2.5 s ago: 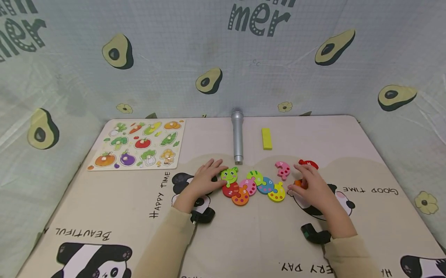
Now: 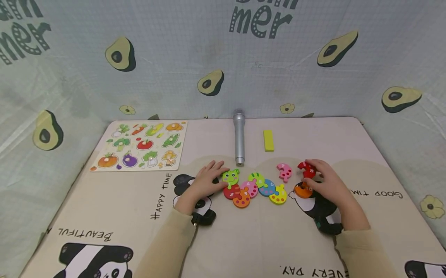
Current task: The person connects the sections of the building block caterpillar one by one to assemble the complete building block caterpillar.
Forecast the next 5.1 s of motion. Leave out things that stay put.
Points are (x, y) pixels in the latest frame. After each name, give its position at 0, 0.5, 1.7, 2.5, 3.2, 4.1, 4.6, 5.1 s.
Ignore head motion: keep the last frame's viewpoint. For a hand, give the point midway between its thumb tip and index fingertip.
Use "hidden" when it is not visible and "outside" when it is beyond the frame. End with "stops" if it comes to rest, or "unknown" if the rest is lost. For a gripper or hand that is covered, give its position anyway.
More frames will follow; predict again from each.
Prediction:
red caterpillar block number 8: (307, 170) (289, 187) (284, 185) stops
pink dotted caterpillar block: (284, 171) (284, 171) (284, 171) (280, 167) (280, 167) (293, 177) (289, 176) (289, 177)
right hand: (300, 173) (283, 188) (279, 185) (279, 176) (274, 167) (288, 176) stops

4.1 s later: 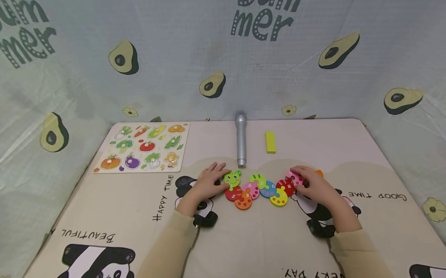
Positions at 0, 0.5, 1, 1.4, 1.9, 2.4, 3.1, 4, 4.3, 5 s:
orange caterpillar block number 10: (318, 175) (318, 175) (318, 175) (319, 174) (316, 174) (311, 178) (303, 187) stops
right hand: (290, 178) (286, 178) (288, 179) (307, 171) (312, 175) (305, 176) (297, 186) stops

